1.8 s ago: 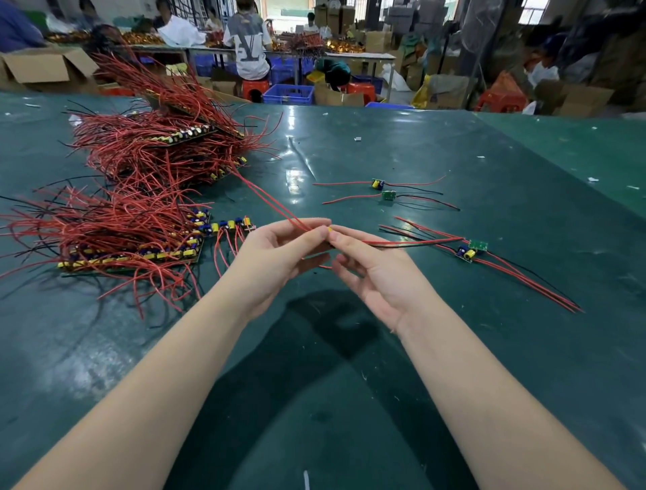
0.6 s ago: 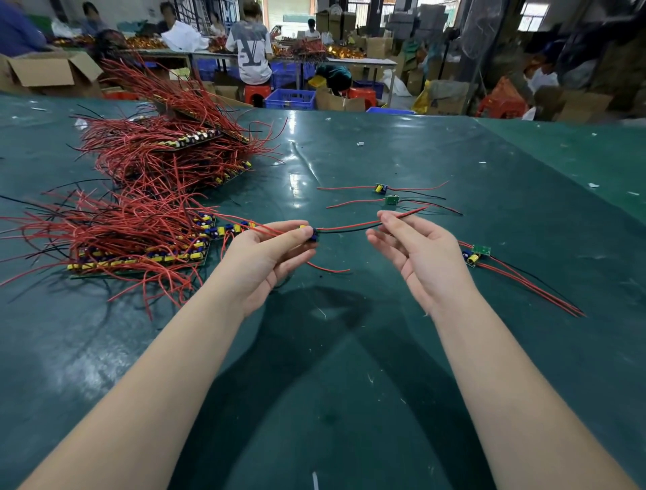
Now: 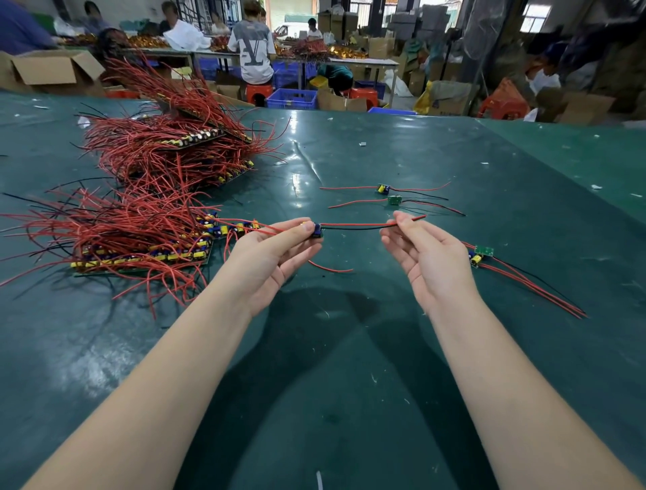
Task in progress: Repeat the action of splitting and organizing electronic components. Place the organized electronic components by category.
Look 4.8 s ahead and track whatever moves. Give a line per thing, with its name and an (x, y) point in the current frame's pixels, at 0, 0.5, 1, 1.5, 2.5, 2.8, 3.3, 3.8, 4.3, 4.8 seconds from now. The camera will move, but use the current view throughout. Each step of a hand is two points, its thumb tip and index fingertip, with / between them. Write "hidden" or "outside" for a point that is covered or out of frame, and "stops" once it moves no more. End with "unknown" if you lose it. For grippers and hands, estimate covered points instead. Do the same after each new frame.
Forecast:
small circuit board with red and black wires: (315, 230) (310, 231) (317, 227) (341, 239) (335, 243) (335, 236) (357, 230) (447, 245) hidden hidden
small circuit board with red and black wires: hidden hidden hidden hidden hidden hidden hidden (271, 282) (274, 271) (278, 259)
left hand: (310, 227)/(310, 223) (305, 228)/(306, 225) (310, 224)/(312, 220) (338, 238)/(337, 231) (333, 241)/(332, 235) (331, 233)/(332, 229) (310, 214)/(343, 217) (279, 216)/(298, 214) (281, 255)/(270, 237) (271, 232)/(275, 219)
right hand: (398, 218)/(391, 218) (412, 210)/(400, 211) (411, 198)/(382, 210) (365, 227)/(366, 227) (410, 214)/(404, 220) (428, 202)/(418, 213) (350, 236)/(349, 233) (438, 234)/(438, 239) (450, 243)/(455, 243) (452, 244)/(444, 238)

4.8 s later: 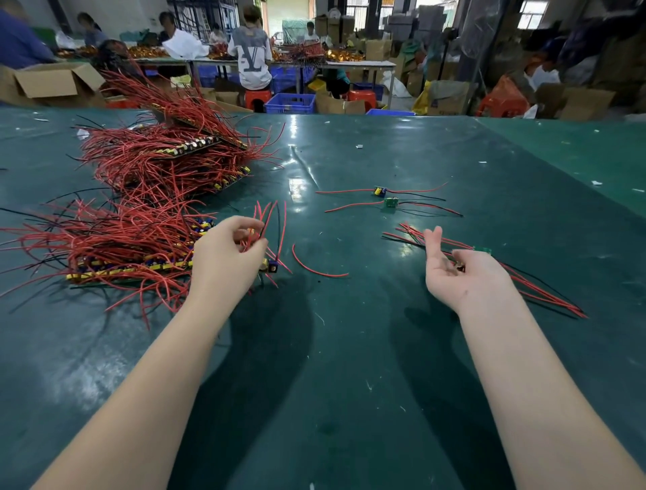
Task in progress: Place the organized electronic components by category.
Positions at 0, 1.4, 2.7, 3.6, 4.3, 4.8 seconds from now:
small circuit board with red and black wires: (268, 266) (341, 248) (328, 238) (335, 237) (331, 232) (329, 239)
left hand: (263, 239)/(267, 225) (305, 242)/(305, 253) (321, 230)/(337, 241) (329, 240)/(332, 225) (322, 234)/(327, 224) (322, 238)/(326, 228)
right hand: (446, 245)/(439, 239) (348, 244)/(338, 241) (349, 236)/(342, 227) (349, 232)/(354, 223) (372, 221)/(378, 218) (375, 225)/(375, 226)

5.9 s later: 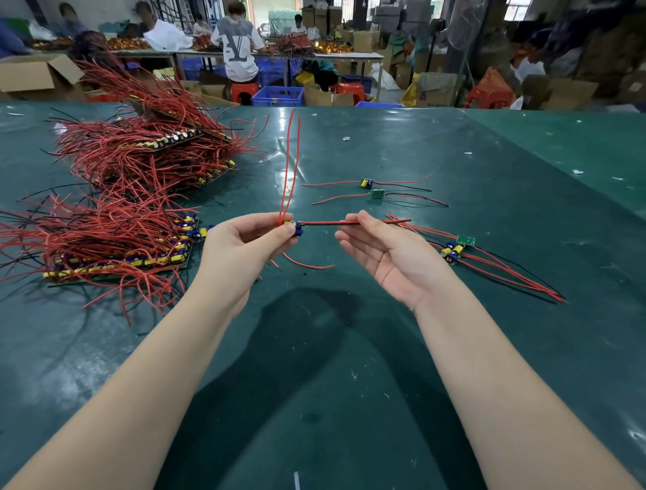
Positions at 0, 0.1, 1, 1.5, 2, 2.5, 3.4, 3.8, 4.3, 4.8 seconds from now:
small circuit board with red and black wires: (295, 228) (293, 229) (304, 237) (298, 233) (292, 227) (316, 237) (367, 205) (380, 212) (377, 210) (315, 235)
left hand: (292, 227)/(291, 217) (290, 228)/(289, 219) (296, 237)/(301, 229) (292, 233)/(295, 223) (284, 226)/(288, 217) (313, 236)/(317, 224) (363, 253)/(314, 188) (396, 304)/(371, 297) (333, 269)/(346, 245) (307, 229)/(312, 223)
right hand: (357, 215)/(345, 221) (354, 218)/(343, 224) (389, 205)/(370, 210) (395, 203)/(373, 203) (399, 193)/(377, 199) (320, 238)/(313, 238) (367, 208)/(364, 211) (378, 212)/(372, 215) (375, 213)/(377, 215) (320, 236)/(316, 235)

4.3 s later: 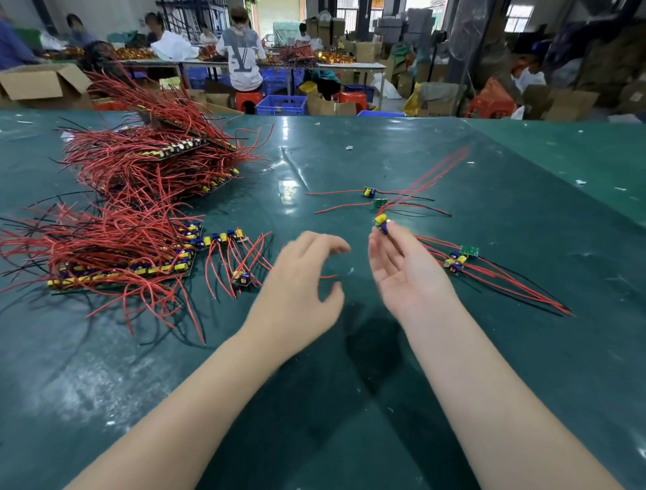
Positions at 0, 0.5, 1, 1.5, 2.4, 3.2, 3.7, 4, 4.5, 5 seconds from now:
small circuit board with red and black wires: (381, 221) (319, 246) (319, 241) (316, 246) (321, 236) (323, 240) (318, 237) (322, 241) stops
left hand: (337, 280)/(350, 256) (310, 240)/(316, 234) (299, 232)/(304, 230) (307, 241)/(305, 242) (295, 230)/(305, 224) (286, 227)/(290, 229) (287, 223)/(292, 225) (278, 222)/(283, 222) (279, 221)/(286, 220) (264, 222)/(265, 223)
right hand: (379, 224)/(380, 226) (324, 246)/(320, 246) (324, 243)/(320, 232) (318, 250)/(320, 241) (319, 246)/(323, 231) (320, 248)/(326, 233) (321, 245)/(323, 233) (323, 248)/(324, 236) (327, 244)/(326, 236) (322, 249)/(326, 237)

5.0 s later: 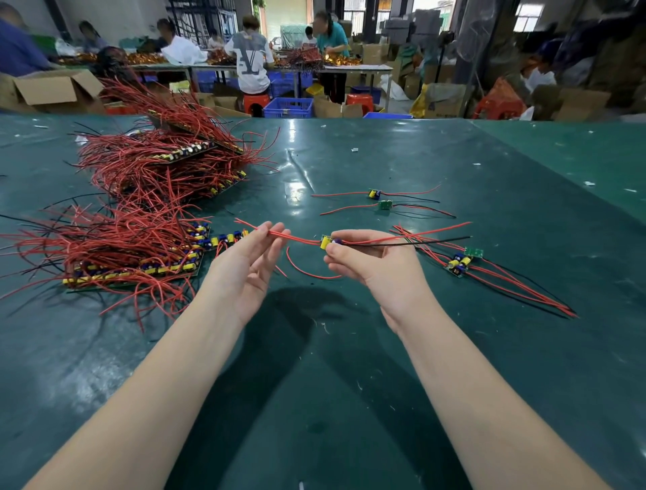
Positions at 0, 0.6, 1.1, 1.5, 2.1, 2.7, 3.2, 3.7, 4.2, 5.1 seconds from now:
left hand: (270, 223)/(272, 224) (261, 217)/(270, 215) (249, 221)/(255, 221) (241, 215)/(249, 216) (240, 217)/(249, 215) (233, 215)/(240, 211) (242, 213)/(243, 219) (237, 208)/(240, 206) (235, 210)/(239, 211) (240, 209)/(256, 205)

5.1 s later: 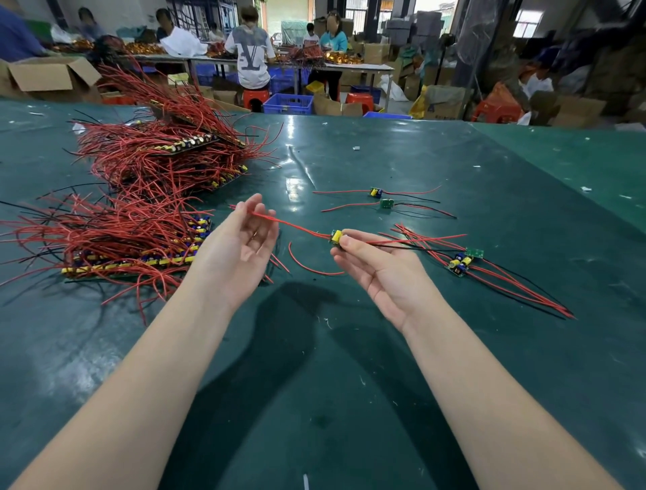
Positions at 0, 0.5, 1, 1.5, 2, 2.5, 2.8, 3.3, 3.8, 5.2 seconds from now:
small circuit board with red and black wires: (337, 237) (340, 239) (333, 235) (331, 244) (321, 229) (330, 231) (398, 224) (421, 236) (444, 248) (444, 248)
small circuit board with red and black wires: (254, 275) (254, 275) hidden hidden hidden hidden hidden hidden (288, 260) (332, 257)
left hand: (245, 202)/(261, 199) (255, 204)/(266, 209) (249, 212)/(260, 212) (324, 240)/(333, 247) (312, 226)/(322, 232) (321, 234)/(329, 232) (307, 243)/(304, 229) (255, 249)/(251, 237) (301, 231)/(302, 221) (299, 241)/(310, 241)
right hand: (340, 243)/(340, 236) (341, 246)/(345, 235) (337, 241)/(334, 234) (335, 239)/(335, 237) (355, 228)/(347, 230) (338, 233)/(329, 237) (394, 221)/(393, 229) (433, 240)/(432, 239) (347, 240)/(341, 242) (341, 249)/(341, 251)

